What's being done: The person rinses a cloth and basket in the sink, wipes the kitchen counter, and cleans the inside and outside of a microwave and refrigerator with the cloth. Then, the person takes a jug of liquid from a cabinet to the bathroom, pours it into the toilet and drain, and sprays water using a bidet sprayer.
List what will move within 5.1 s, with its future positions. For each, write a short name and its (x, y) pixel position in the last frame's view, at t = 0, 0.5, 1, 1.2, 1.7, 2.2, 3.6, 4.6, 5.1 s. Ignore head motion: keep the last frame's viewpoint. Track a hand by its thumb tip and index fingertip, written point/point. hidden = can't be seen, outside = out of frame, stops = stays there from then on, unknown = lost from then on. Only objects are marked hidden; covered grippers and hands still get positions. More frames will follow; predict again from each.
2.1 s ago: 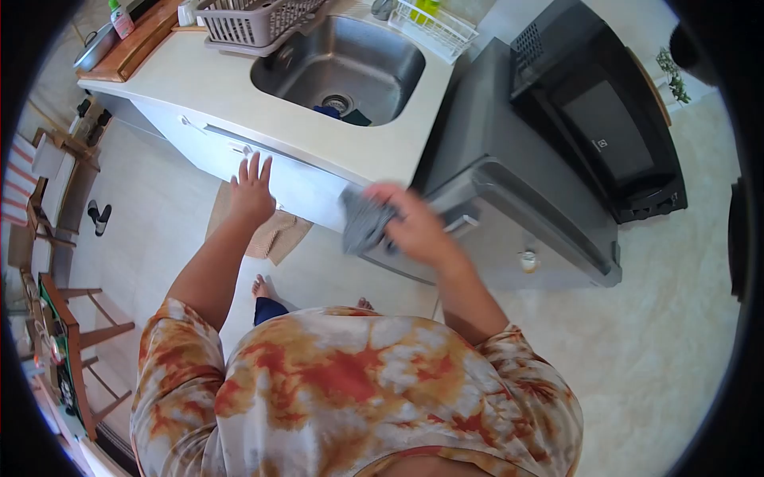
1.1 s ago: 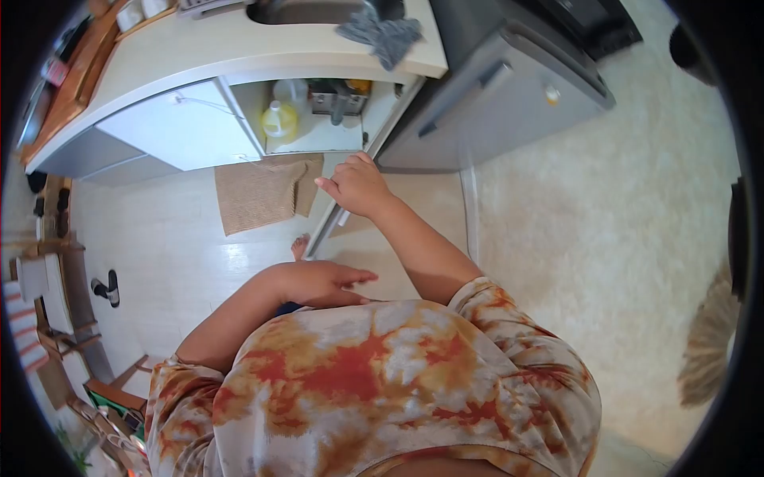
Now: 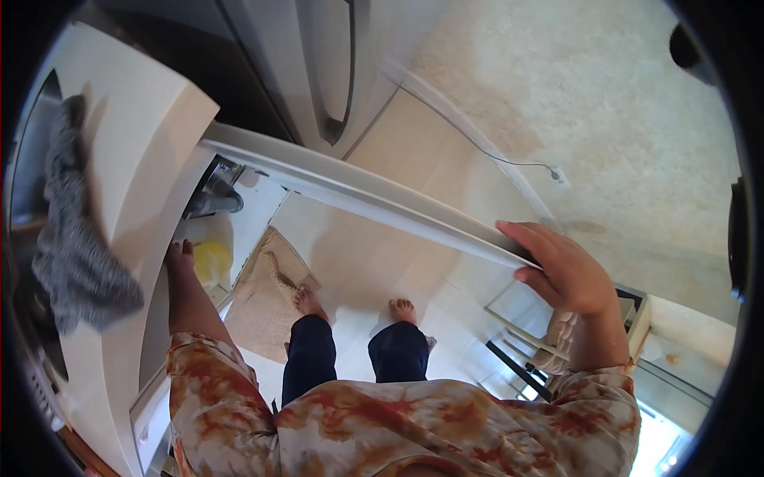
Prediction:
white cabinet door: (364, 200) (342, 184) (306, 224) (361, 272) (500, 406) outside hidden hidden hidden
translucent white plastic jug: hidden hidden hidden (171, 270) (268, 401) outside outside (104, 466) (72, 425)
small white jug cap: hidden hidden hidden hidden (238, 467) outside outside hidden hidden
left hand: (168, 230)/(171, 231) (160, 233)/(165, 234) (163, 247)/(163, 247) (146, 276)/(146, 274) (261, 462)/(256, 437) outside outside unknown
right hand: (519, 269)/(507, 218) (516, 281)/(503, 227) (479, 279)/(461, 227) (515, 276)/(494, 224) (537, 292)/(540, 260) outside outside (100, 471)/(100, 466) unknown

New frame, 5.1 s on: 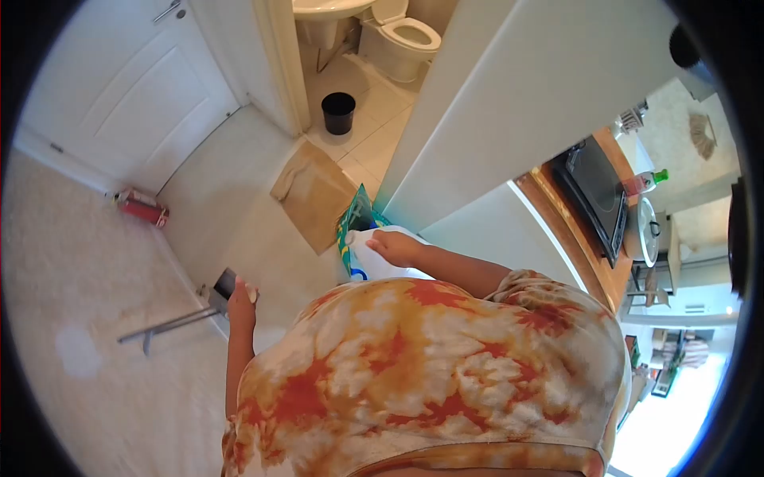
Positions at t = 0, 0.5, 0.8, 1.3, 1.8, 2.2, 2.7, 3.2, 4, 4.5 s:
translucent white plastic jug: (384, 256) (321, 147) (347, 105) (379, 33) (437, 27) (468, 31) (460, 16) (448, 14) (436, 10) (406, 14)
small white jug cap: (253, 293) (212, 153) (270, 71) (321, 13) outside outside outside outside hidden hidden
left hand: (240, 275)/(256, 289) (213, 131)/(216, 153) (277, 56)/(272, 75) (324, 4)/(323, 16) outside outside outside outside outside outside
right hand: (368, 240)/(377, 243) (314, 122)/(324, 134) (352, 78)/(355, 92) (376, 15)/(382, 23) (443, 14)/(446, 20) (470, 20)/(472, 25) (443, 8)/(446, 12) (431, 4)/(433, 7) (417, 2)/(419, 5) (380, 3)/(380, 5)

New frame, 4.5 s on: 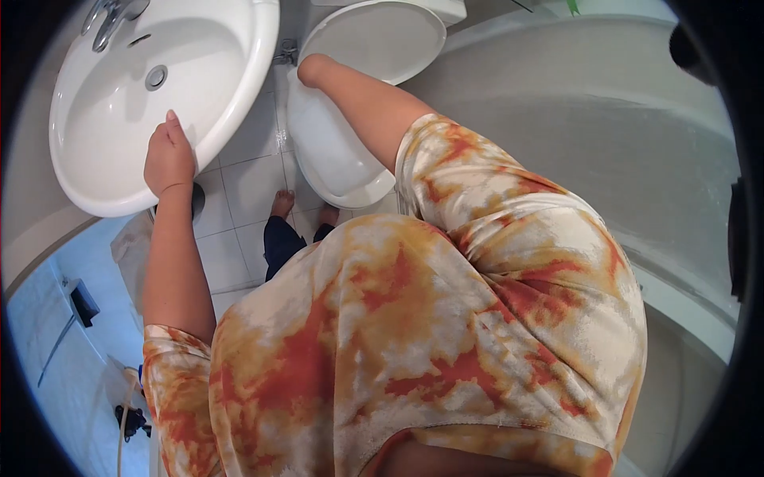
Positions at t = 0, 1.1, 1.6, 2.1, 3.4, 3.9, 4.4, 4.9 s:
translucent white plastic jug: (334, 145) (337, 178) (426, 214) (491, 304) (542, 269) (535, 291) (547, 282) (534, 264)
small white jug cap: hidden hidden hidden hidden (377, 225) (395, 220) (402, 221) (460, 233)
left hand: (172, 110)/(177, 130) (173, 108)/(174, 132) (170, 121)/(167, 101) (142, 141)/(162, 129) (408, 228)/(411, 229) (433, 216)/(421, 223) (438, 215)/(427, 222) (483, 253)/(477, 231)
right hand: (308, 80)/(309, 80) (303, 144)/(312, 139) (423, 210)/(419, 204) (499, 266)/(499, 264) (553, 235)/(549, 232) (543, 259)/(540, 257) (558, 248)/(556, 246) (517, 262)/(517, 254)

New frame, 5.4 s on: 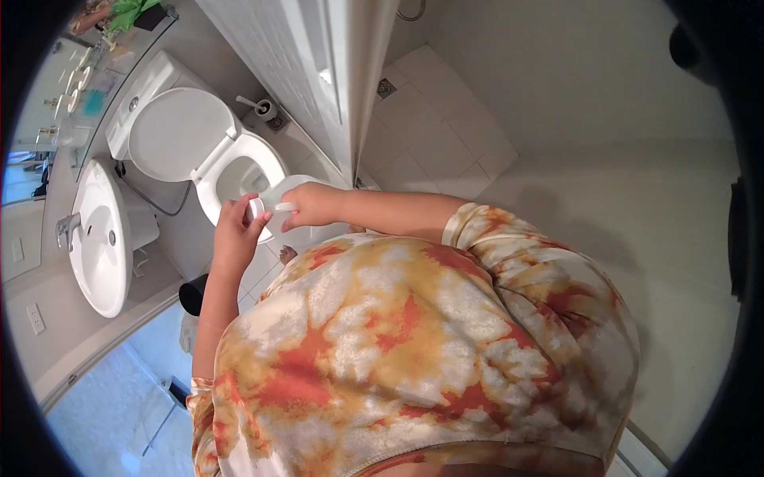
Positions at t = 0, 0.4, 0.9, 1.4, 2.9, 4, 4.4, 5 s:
translucent white plastic jug: (301, 215) (267, 208) (173, 250) (104, 302) (100, 256) stops
small white jug cap: (257, 209) (230, 216) (147, 234) (92, 316) (109, 308) (109, 308) hidden hidden
chrome bidet sprayer with hose: hidden hidden (111, 162) (111, 162) (114, 156) (207, 225) (226, 245) (303, 249)
left hand: (265, 214)/(254, 197) (231, 221)/(215, 194) (125, 243)/(105, 226) (66, 309)/(49, 294) (123, 241)/(108, 232) (124, 242)/(111, 234) (227, 229)/(238, 239) (290, 248)/(296, 245)
right hand: (287, 230)/(295, 212) (241, 233)/(249, 211) (146, 267)/(149, 244) (97, 297)/(91, 280) (105, 165)/(109, 167) (205, 216)/(215, 219) (204, 261)/(210, 247) (296, 267)/(295, 263)

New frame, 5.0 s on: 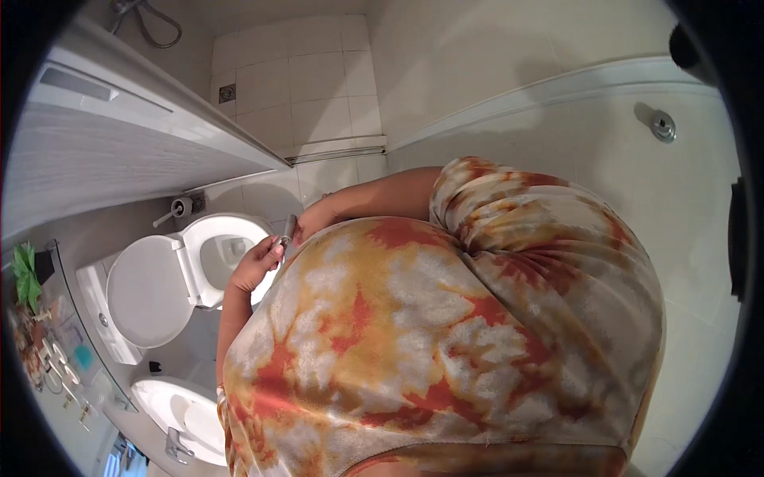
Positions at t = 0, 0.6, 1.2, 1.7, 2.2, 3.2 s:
chrome bidet sprayer with hose: (288, 233) (255, 249) (266, 260) (268, 260) (280, 258) (294, 258)
left hand: (280, 244)/(285, 238) (249, 255)/(261, 255) (264, 258)/(270, 260) (264, 261)/(271, 263) (274, 259)/(280, 256) (287, 262)/(290, 253)
right hand: (299, 250)/(298, 249) (288, 236)/(288, 244) (309, 244)/(307, 248) (323, 246)/(320, 250) (328, 244)/(326, 246) (332, 242)/(331, 242)

